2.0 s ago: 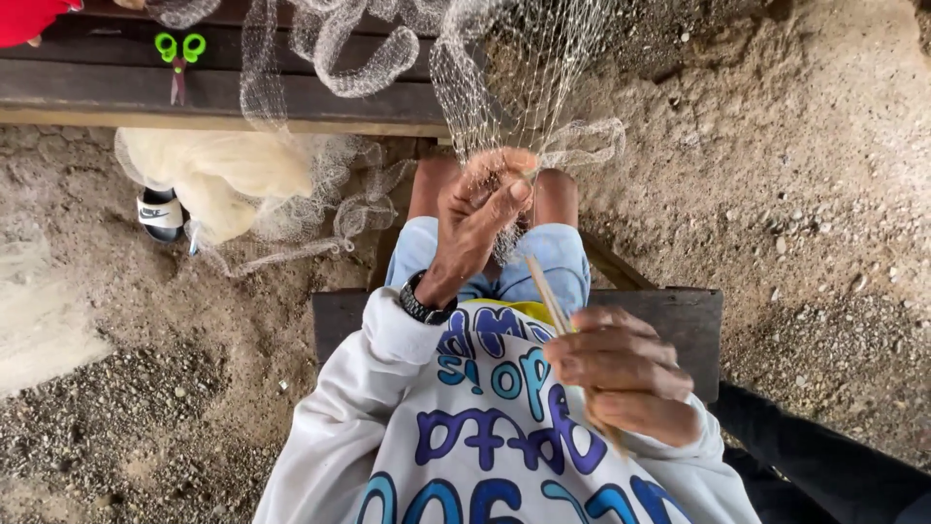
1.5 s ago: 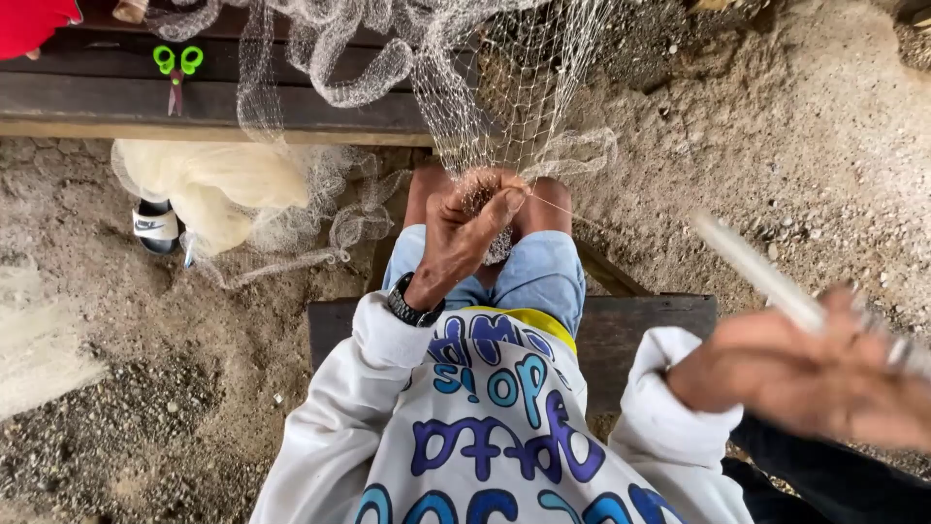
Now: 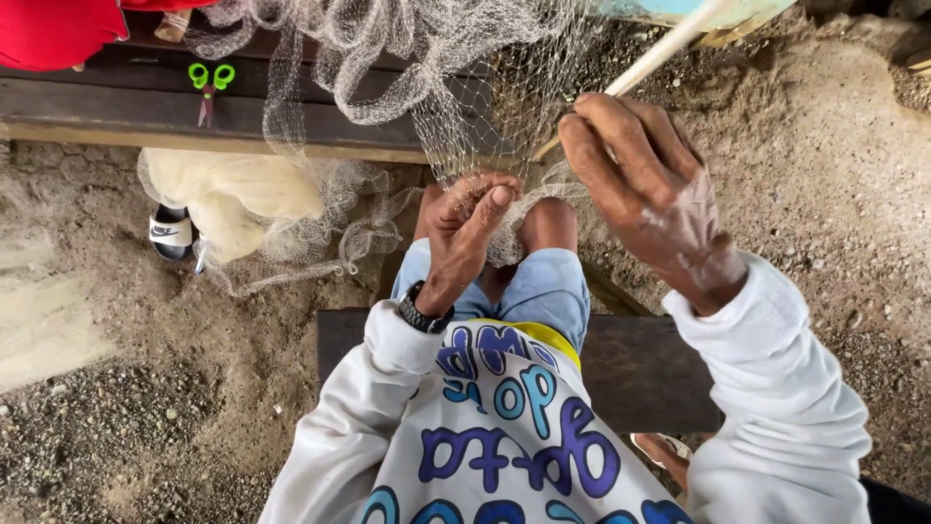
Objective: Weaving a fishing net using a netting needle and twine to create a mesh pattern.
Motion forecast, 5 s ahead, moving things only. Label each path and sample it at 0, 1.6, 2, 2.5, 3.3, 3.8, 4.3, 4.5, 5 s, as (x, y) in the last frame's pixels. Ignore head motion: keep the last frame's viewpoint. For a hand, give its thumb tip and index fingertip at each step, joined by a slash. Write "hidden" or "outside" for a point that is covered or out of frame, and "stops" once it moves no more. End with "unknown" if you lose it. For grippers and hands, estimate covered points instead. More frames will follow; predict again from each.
netting needle with twine: (628, 80) (590, 349) (575, 363) (478, 408) (558, 186) (560, 202) (610, 267) (669, 254) (558, 259)
white mesh fishing net: (480, 102) (517, 129) (502, 130) (492, 125) (495, 109) (505, 113) stops
left hand: (504, 196)/(513, 182) (486, 212)/(512, 202) (478, 231)/(492, 205) (461, 203)/(534, 216) (533, 200)/(528, 190) (544, 199)/(538, 185) (488, 212)/(482, 209) (523, 196)/(528, 191) (486, 203)/(506, 185)
right hand: (570, 124)/(571, 117) (618, 340)/(600, 327) (573, 379)/(564, 364) (489, 431)/(452, 398) (573, 190)/(571, 183) (554, 202)/(558, 182) (678, 343)/(660, 305) (674, 294)/(694, 270) (550, 283)/(550, 265)

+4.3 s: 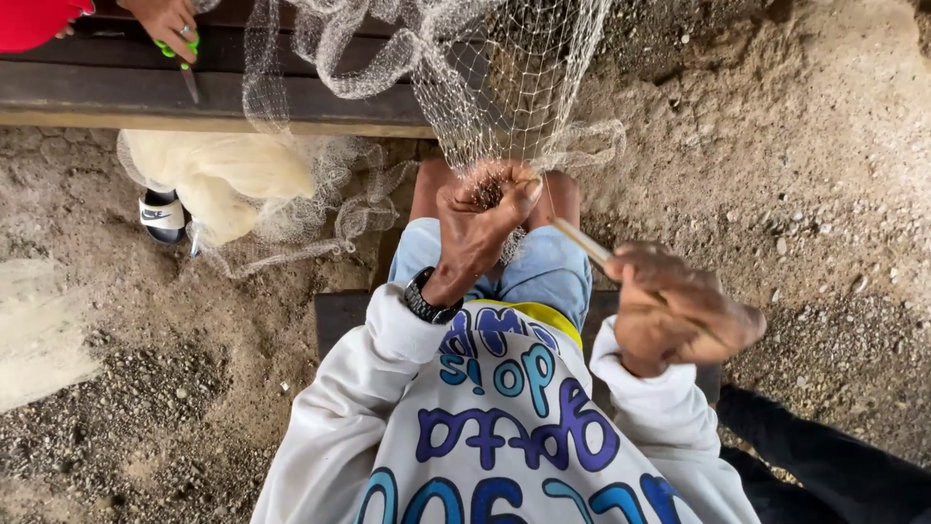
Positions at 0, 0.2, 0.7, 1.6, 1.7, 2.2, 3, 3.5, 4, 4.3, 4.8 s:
netting needle with twine: (611, 262) (675, 245) (557, 244) (538, 309) (536, 308) (526, 309) (551, 316) (592, 213) (574, 182) (577, 183) (590, 206)
white mesh fishing net: (495, 90) (499, 93) (502, 92) (505, 103) (508, 104) (515, 107) (500, 101) (491, 98) (500, 98) (502, 98) (515, 101)
left hand: (482, 195)/(476, 192) (520, 178)/(525, 170) (480, 184)/(501, 164) (525, 205)/(529, 185) (532, 205)/(531, 186) (541, 194)/(539, 184) (491, 191)/(509, 190) (537, 192)/(529, 186) (496, 202)/(510, 183) (538, 205)/(530, 195) (561, 194)/(556, 213)
right hand: (682, 343)/(664, 306) (679, 288)/(701, 263) (548, 269)/(548, 251) (552, 297)/(538, 288) (549, 296)/(535, 288) (536, 284)/(527, 282) (569, 296)/(554, 289) (576, 218)/(578, 202) (577, 188)/(570, 170) (575, 185)/(571, 165) (579, 182)/(579, 170)

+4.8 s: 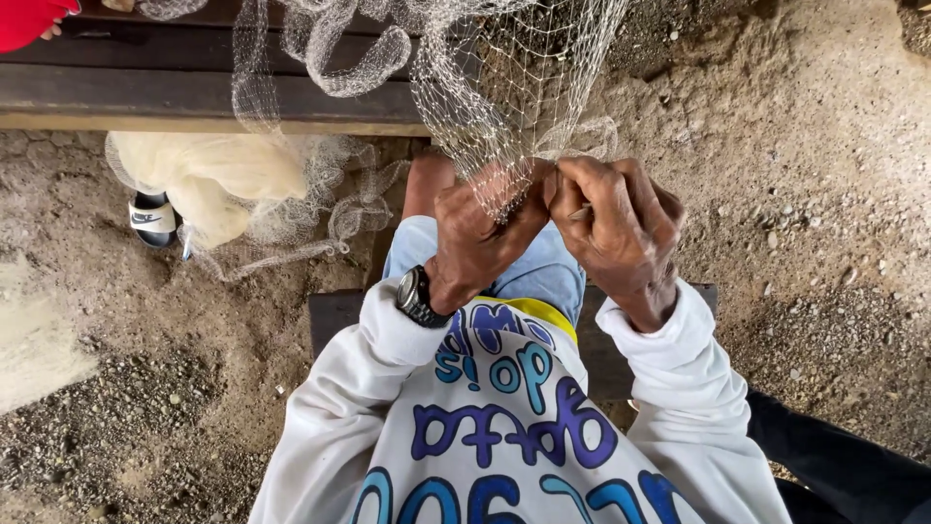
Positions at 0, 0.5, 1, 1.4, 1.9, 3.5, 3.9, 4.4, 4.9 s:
netting needle with twine: (579, 196) (597, 207) (634, 218) (652, 181) (657, 274) (616, 143) (573, 142) (561, 136) (563, 305)
white mesh fishing net: (502, 93) (524, 93) (511, 93) (484, 90) (478, 88) (479, 88) (483, 83) (488, 81) (478, 82)
left hand: (550, 184)/(546, 204) (564, 201)/(531, 231) (548, 199)/(526, 205) (517, 181)/(521, 165) (504, 168)/(521, 173) (501, 184)/(490, 194) (524, 176)/(522, 157) (534, 164)/(530, 160) (519, 161)/(517, 153)
right hand: (568, 173)/(567, 161) (594, 195)/(596, 201) (608, 201)/(610, 195) (624, 192)/(630, 167) (687, 258)/(664, 244) (609, 129)/(607, 131) (568, 149)/(560, 139) (544, 163)/(545, 136) (562, 341)/(560, 348)

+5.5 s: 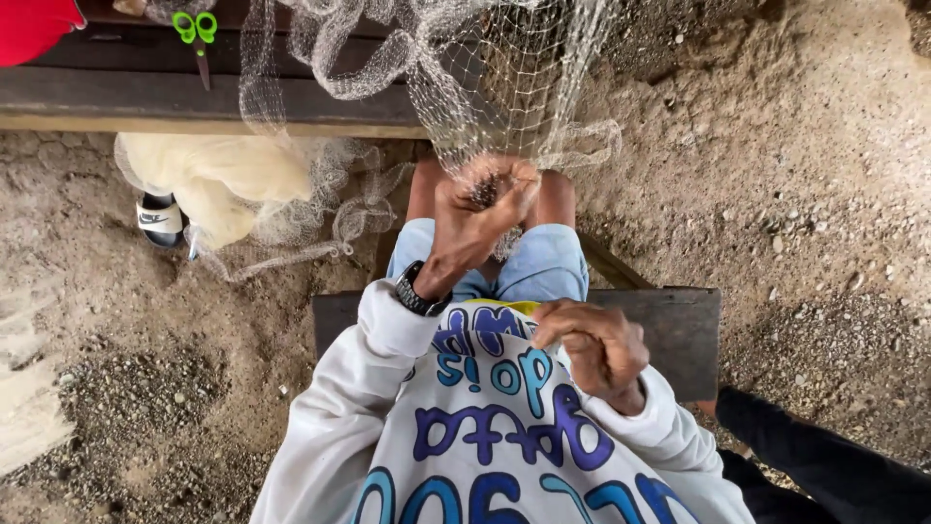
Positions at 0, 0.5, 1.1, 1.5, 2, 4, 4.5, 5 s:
netting needle with twine: (553, 332) (545, 315) (562, 281) (551, 257) (617, 219) hidden hidden hidden
white mesh fishing net: (492, 87) (501, 99) (475, 94) (483, 102) (476, 101) (466, 100) (469, 92) (479, 83)
left hand: (491, 176)/(497, 166) (542, 193)/(541, 192) (496, 179)/(507, 166) (501, 179)/(514, 173) (499, 186)/(511, 180) (497, 185)/(505, 171) (424, 159)/(479, 165) (471, 171)/(517, 171)
right hand: (563, 335)/(538, 333) (545, 310)/(535, 303) (566, 292)/(559, 266) (554, 269)/(543, 241) (619, 235)/(614, 203) unknown

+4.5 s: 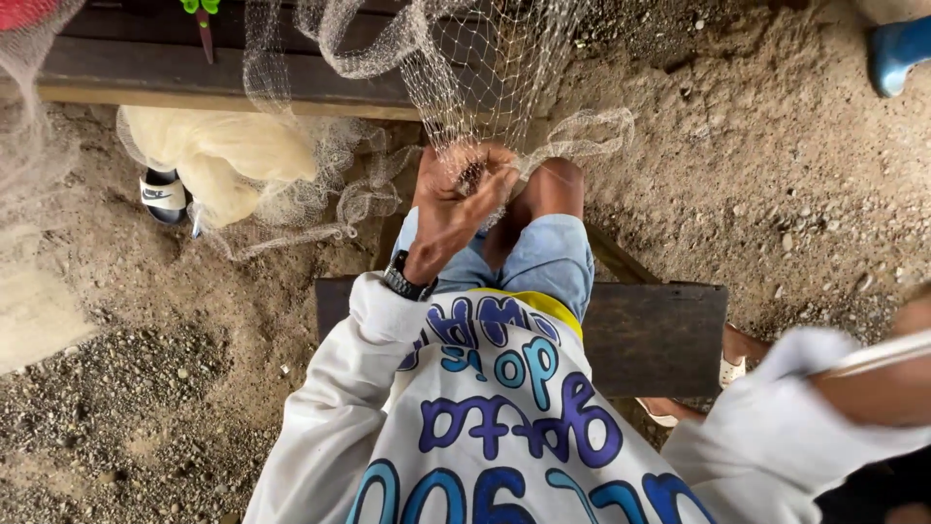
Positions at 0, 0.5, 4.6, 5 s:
netting needle with twine: hidden hidden (485, 336) (554, 177)
left hand: (428, 147)/(485, 156) (476, 160)/(524, 163) (497, 176)/(505, 168) (493, 176)/(503, 175)

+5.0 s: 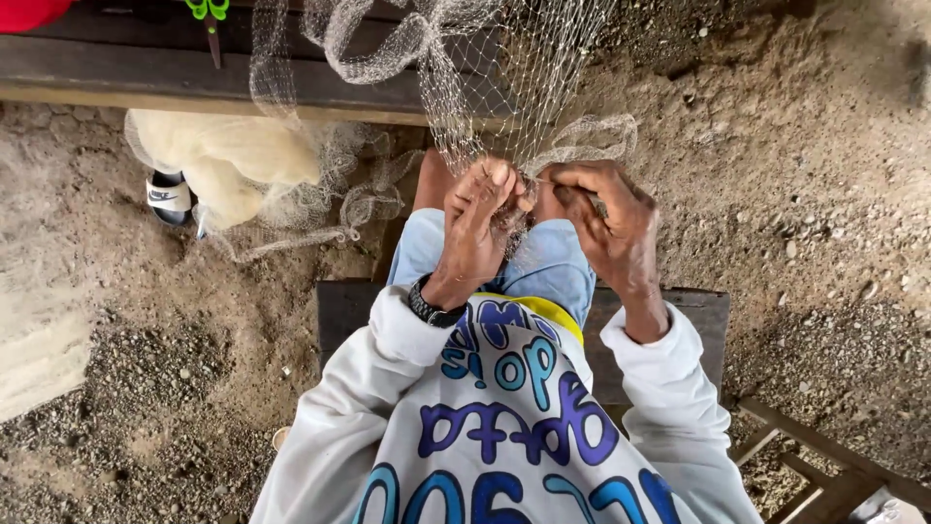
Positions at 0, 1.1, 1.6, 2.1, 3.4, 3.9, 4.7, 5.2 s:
netting needle with twine: (560, 183) (597, 400) (746, 315) (857, 251) (579, 102) (850, 365) (625, 333) (463, 415)
white mesh fishing net: (495, 84) (493, 77) (487, 77) (459, 70) (479, 75) (491, 77) (494, 86) (490, 88)
left hand: (498, 181)/(508, 180) (509, 171)/(519, 154) (519, 178)/(520, 158) (480, 145)/(493, 137) (490, 162)/(506, 163) (489, 166)/(505, 157) (444, 178)/(512, 165) (459, 169)/(542, 188)
right hand: (566, 188)/(563, 173) (603, 423)/(597, 395) unknown

